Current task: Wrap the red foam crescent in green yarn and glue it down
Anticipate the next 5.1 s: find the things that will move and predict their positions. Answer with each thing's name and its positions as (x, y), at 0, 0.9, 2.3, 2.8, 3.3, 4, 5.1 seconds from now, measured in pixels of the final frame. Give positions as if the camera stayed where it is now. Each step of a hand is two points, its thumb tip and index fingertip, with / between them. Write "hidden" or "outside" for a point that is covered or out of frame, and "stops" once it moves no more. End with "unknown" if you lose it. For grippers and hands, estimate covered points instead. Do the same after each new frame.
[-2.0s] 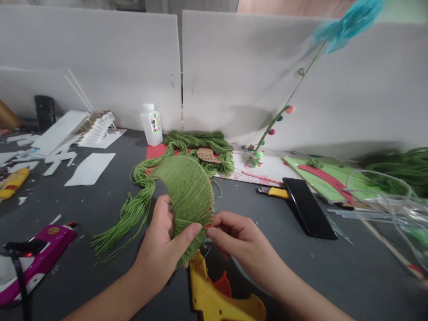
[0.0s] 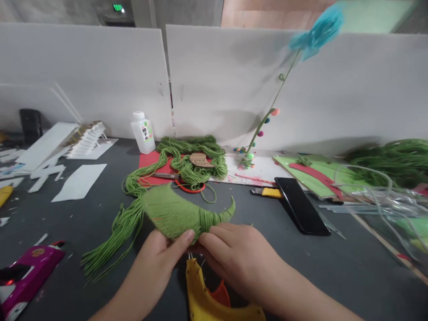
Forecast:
green yarn-wrapped foam crescent: (176, 215) (190, 223) (152, 232) (156, 225) (154, 222) (185, 212) (197, 224)
left hand: (196, 227)/(200, 223) (206, 256)/(206, 232) (179, 246)/(187, 241) (186, 243)/(199, 273) unknown
right hand: (201, 247)/(209, 256) (215, 241)/(215, 248) (218, 249)/(211, 255) (228, 234)/(224, 239) (225, 231)/(226, 239) (204, 274)/(205, 275) (218, 246)/(231, 248)

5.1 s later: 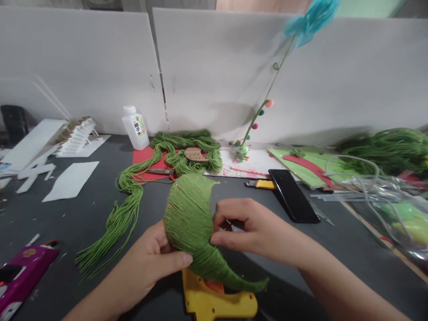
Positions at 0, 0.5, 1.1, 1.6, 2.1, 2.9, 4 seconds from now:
green yarn-wrapped foam crescent: (189, 217) (154, 238) (150, 230) (156, 227) (150, 219) (187, 215) (187, 221)
right hand: (209, 237)/(222, 239) (196, 250)/(199, 257) (217, 228)/(215, 238) (220, 227)/(214, 233) (214, 222)/(215, 228) (199, 260)/(201, 263) (194, 251)/(196, 257)

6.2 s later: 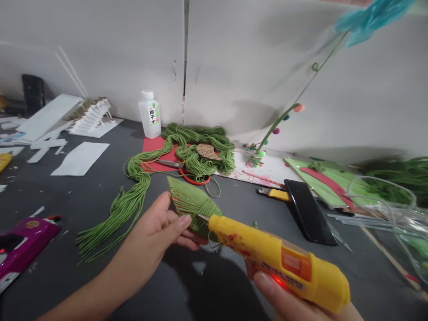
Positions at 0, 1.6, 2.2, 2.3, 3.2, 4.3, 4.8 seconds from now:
yellow hot glue gun: hidden (279, 280) (224, 284) (220, 285) (218, 283) (272, 253) (260, 279)
left hand: (198, 214)/(195, 204) (196, 216)/(188, 207) (192, 213)/(184, 211) (191, 213)/(183, 213) (190, 214)/(182, 214) (190, 210)/(184, 205) (192, 211)/(186, 203)

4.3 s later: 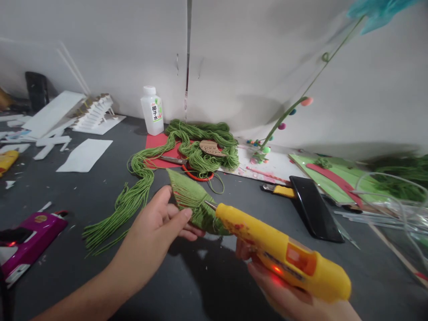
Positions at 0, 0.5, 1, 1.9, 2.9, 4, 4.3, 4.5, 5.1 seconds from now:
green yarn-wrapped foam crescent: (194, 198) (194, 197) (187, 180) (234, 259) (227, 261) (252, 236) (227, 198) (218, 188) (192, 191)
yellow hot glue gun: (281, 250) (268, 275) (340, 228) (327, 228) (313, 243) stops
left hand: (196, 205)/(189, 201) (197, 207)/(192, 199) (176, 218)/(182, 214) (180, 310)/(195, 282) (168, 303)/(156, 298) (249, 279)/(253, 255) (236, 222)/(224, 201) (236, 232)/(223, 216) (219, 226)/(208, 218)
right hand: (246, 254)/(242, 262) (245, 265)/(245, 276) (301, 235)/(289, 230) (314, 227)/(297, 232) (286, 276)/(287, 283) (268, 214)/(255, 194) (246, 252)/(240, 255) (237, 255)/(233, 264) (248, 239)/(247, 245)

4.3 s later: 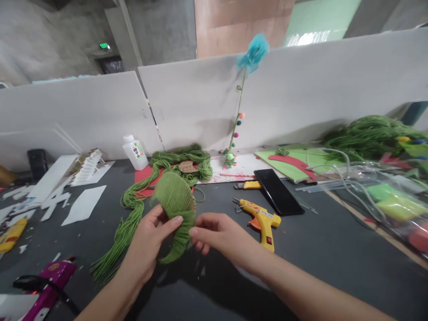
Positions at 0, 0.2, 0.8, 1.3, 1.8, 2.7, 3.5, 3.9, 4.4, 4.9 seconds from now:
green yarn-wrapped foam crescent: (178, 202) (171, 197) (156, 204) (149, 210) (164, 208) (161, 206) (151, 206) (174, 202) (215, 201) (223, 194)
left hand: (184, 215)/(182, 205) (184, 221)/(180, 215) (177, 222)/(174, 220) (182, 225)/(182, 222) (182, 226)/(183, 225) (175, 219)/(175, 227) (175, 221)/(174, 227) (185, 230)/(184, 218) (187, 241)/(188, 238) (191, 227)/(193, 227)
right hand: (188, 230)/(193, 237) (184, 234)/(190, 244) (193, 223)/(197, 228) (195, 221)/(200, 231) (194, 213)/(196, 230) (182, 247)/(181, 262) (186, 233)/(196, 246) (191, 226)/(199, 233) (220, 192)/(218, 187) (230, 181)/(224, 181)

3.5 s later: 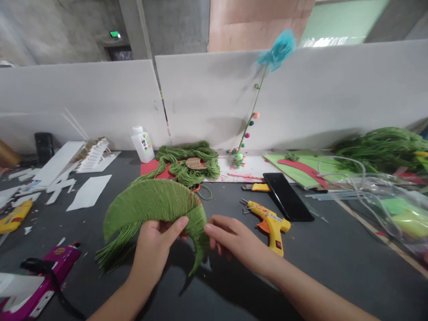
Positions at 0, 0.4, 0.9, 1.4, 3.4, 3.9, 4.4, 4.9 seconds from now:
green yarn-wrapped foam crescent: (162, 200) (185, 198) (226, 201) (233, 194) (217, 245) stops
clear plastic bag of colorful clay packets: (407, 220) (407, 220) (407, 220) (407, 220) (407, 220) outside outside (172, 135)
left hand: (188, 218)/(186, 223) (199, 227)/(197, 215) (200, 239)/(199, 235) (204, 225)/(204, 225) unknown
right hand: (200, 230)/(208, 245) (205, 224)/(212, 232) (237, 192)/(234, 187) (249, 182)/(242, 181) (277, 195)/(277, 192) outside outside (199, 153)/(184, 152)

